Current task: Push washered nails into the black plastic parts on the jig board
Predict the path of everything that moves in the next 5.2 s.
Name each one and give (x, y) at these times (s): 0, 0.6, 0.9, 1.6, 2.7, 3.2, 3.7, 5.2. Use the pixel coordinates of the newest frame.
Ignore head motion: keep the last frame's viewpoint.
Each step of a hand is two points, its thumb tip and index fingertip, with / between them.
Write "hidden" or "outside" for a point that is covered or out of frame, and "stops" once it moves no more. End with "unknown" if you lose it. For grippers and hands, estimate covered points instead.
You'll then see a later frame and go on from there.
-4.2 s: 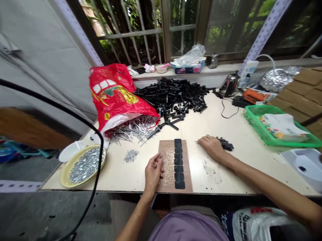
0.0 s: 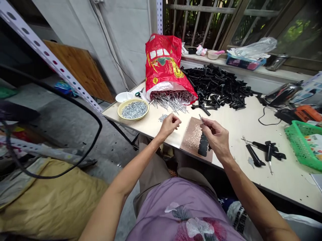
black plastic part with nail: (207, 127) (192, 130) (193, 128) (215, 137) (219, 135) (229, 139) (230, 143) (247, 130)
left hand: (179, 122)/(179, 122) (178, 119)/(177, 120) (185, 118)/(183, 119) (193, 114)/(190, 117) (210, 121)/(207, 122) (203, 121)/(202, 118) (202, 120)/(200, 118) (193, 101)/(193, 103)
right hand: (204, 126)/(202, 119) (190, 127)/(184, 123) (192, 124)/(187, 120) (198, 121)/(194, 119) (213, 123)/(211, 125) (213, 134)/(209, 138) (213, 134)/(209, 138) (199, 104)/(195, 101)

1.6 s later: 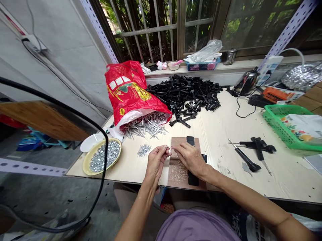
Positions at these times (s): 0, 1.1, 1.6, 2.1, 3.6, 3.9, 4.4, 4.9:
black plastic part with nail: (203, 159) (206, 153) (217, 153) (219, 159) (234, 139) stops
left hand: (168, 147)/(167, 149) (190, 145)/(188, 145) (184, 144)/(182, 140) (183, 144)/(181, 140) (167, 125)/(169, 125) (173, 123)/(174, 124) (173, 123)/(172, 123) (170, 124)/(170, 124)
right hand: (177, 151)/(172, 149) (194, 145)/(193, 147) (199, 157)/(197, 161) (199, 157)/(197, 161) (175, 125)/(170, 123) (182, 126)/(181, 125) (185, 120)/(185, 120) (189, 113)/(187, 114)

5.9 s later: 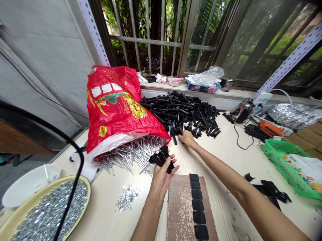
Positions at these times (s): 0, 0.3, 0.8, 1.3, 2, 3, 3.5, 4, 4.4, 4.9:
bunch of black plastic parts: (162, 159) (162, 159) (168, 162) (125, 193) (127, 195) (127, 194) (131, 193) (140, 188) (150, 189) (142, 189)
left hand: (171, 158)/(168, 152) (172, 158)/(168, 152) (181, 164)/(178, 156) (145, 191)/(136, 181) (141, 196)/(140, 183) (145, 197)/(142, 189) (146, 195)/(143, 180) (153, 195)/(150, 187) (157, 198)/(151, 190) (153, 195)/(150, 188)
right hand: (180, 136)/(182, 138) (184, 135)/(186, 138) (176, 168)/(172, 161) (148, 172)/(148, 173) (154, 165)/(155, 152) (158, 156)/(162, 161) (165, 156)/(165, 157) (155, 171)/(154, 163) (147, 191)/(148, 185) (163, 155)/(167, 159)

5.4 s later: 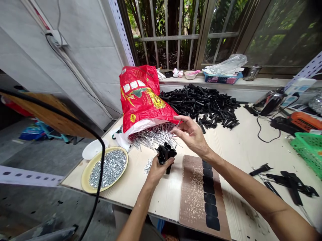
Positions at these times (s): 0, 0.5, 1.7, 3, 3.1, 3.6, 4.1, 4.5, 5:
bunch of black plastic parts: (166, 154) (165, 152) (173, 151) (156, 148) (154, 146) (171, 151) (173, 153) (174, 147) (184, 137)
left hand: (173, 158)/(172, 156) (172, 157)/(170, 155) (179, 157)/(176, 151) (165, 149)/(165, 149) (165, 149)/(164, 150) (183, 155)/(179, 154) (185, 156)/(181, 155) (182, 151)/(180, 149) (187, 143)/(183, 136)
right hand: (175, 131)/(175, 118) (174, 134)/(170, 130) (170, 139)/(170, 140) (190, 138)/(187, 137) (192, 138)/(186, 133) (175, 137)/(174, 132) (173, 143)/(169, 139) (185, 147)/(176, 156) (190, 132)/(184, 128)

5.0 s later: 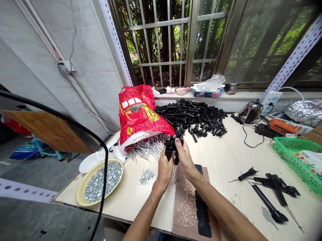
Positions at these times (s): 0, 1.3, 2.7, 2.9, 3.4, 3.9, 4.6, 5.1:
bunch of black plastic parts: (173, 145) (190, 145) (194, 149) stops
black plastic part with nail: hidden (154, 151) (204, 165) (218, 181) (197, 177) (179, 182) (186, 183) (195, 185)
left hand: (175, 151)/(173, 144) (165, 147)/(164, 153) (203, 184)/(215, 179) (159, 184)/(161, 180) (151, 184)/(152, 188) (154, 175)/(155, 176) (165, 176)/(165, 174) (174, 174)/(174, 172)
right hand: (177, 140)/(173, 138) (180, 147)/(187, 140) (200, 157)/(197, 155) (199, 158)/(197, 155) (183, 178)/(181, 177) (163, 182)/(157, 176) (173, 180)/(171, 178) (181, 177)/(180, 179)

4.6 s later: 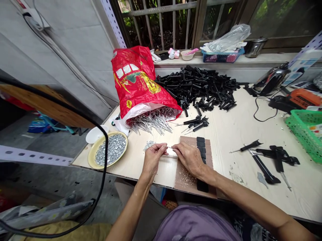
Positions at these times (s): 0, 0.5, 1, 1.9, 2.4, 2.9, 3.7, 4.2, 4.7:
black plastic part with nail: (187, 153) (199, 154) (203, 150) (246, 149) (247, 151) (248, 146) (249, 159) stops
black plastic part with nail: (201, 126) (201, 126) (201, 126) (201, 126) (201, 126) (201, 126) (200, 126) (197, 129) (195, 138)
left hand: (167, 147)/(167, 145) (176, 145)/(175, 143) (185, 145)/(184, 144) (194, 147)/(190, 139) (191, 148)/(190, 142) (192, 148)/(191, 142) (162, 148)/(163, 144) (158, 145)/(160, 144) (158, 143)/(158, 144)
right hand: (175, 150)/(173, 149) (183, 148)/(181, 149) (190, 148)/(190, 150) (210, 142)/(208, 145) (213, 156)/(210, 159) (213, 159)/(209, 162) (202, 134)/(202, 136) (193, 129)/(192, 130) (187, 138)/(180, 135)

